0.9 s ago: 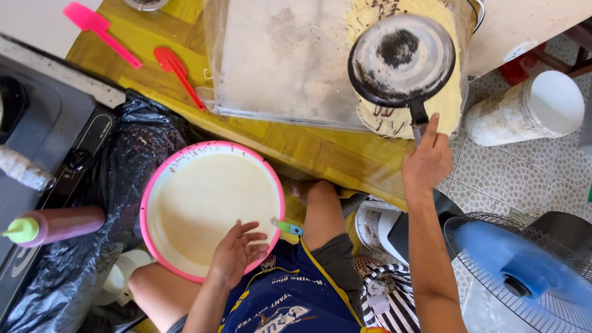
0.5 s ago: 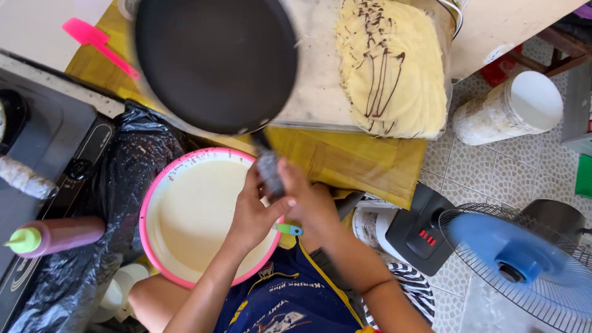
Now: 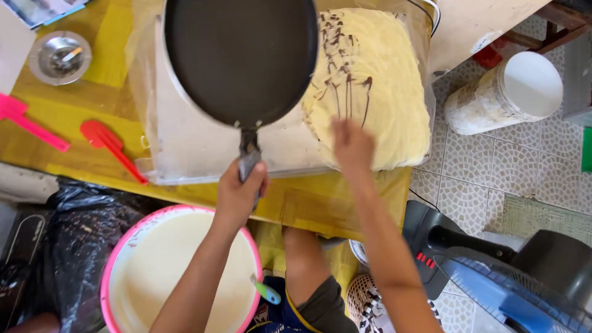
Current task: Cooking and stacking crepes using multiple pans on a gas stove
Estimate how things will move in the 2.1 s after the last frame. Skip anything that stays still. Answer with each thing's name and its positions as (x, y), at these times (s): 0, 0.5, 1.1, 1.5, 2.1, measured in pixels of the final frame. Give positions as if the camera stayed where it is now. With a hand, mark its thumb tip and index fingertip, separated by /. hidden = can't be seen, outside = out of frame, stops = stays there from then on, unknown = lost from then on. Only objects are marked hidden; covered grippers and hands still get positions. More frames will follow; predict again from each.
black frying pan: (240, 56) (343, 14) (389, 26) (408, 27) (137, 87)
crepe with chocolate stripes: (352, 109) (353, 112) (358, 122) (360, 130) (342, 102)
left hand: (271, 168)/(266, 169) (344, 104)/(327, 79) (344, 115)/(340, 95) (353, 103)/(347, 80) (222, 199)/(214, 194)
right hand: (331, 130)/(330, 134) (364, 93)/(369, 83) (379, 119)/(379, 104) (385, 108)/(389, 92) (335, 141)/(337, 124)

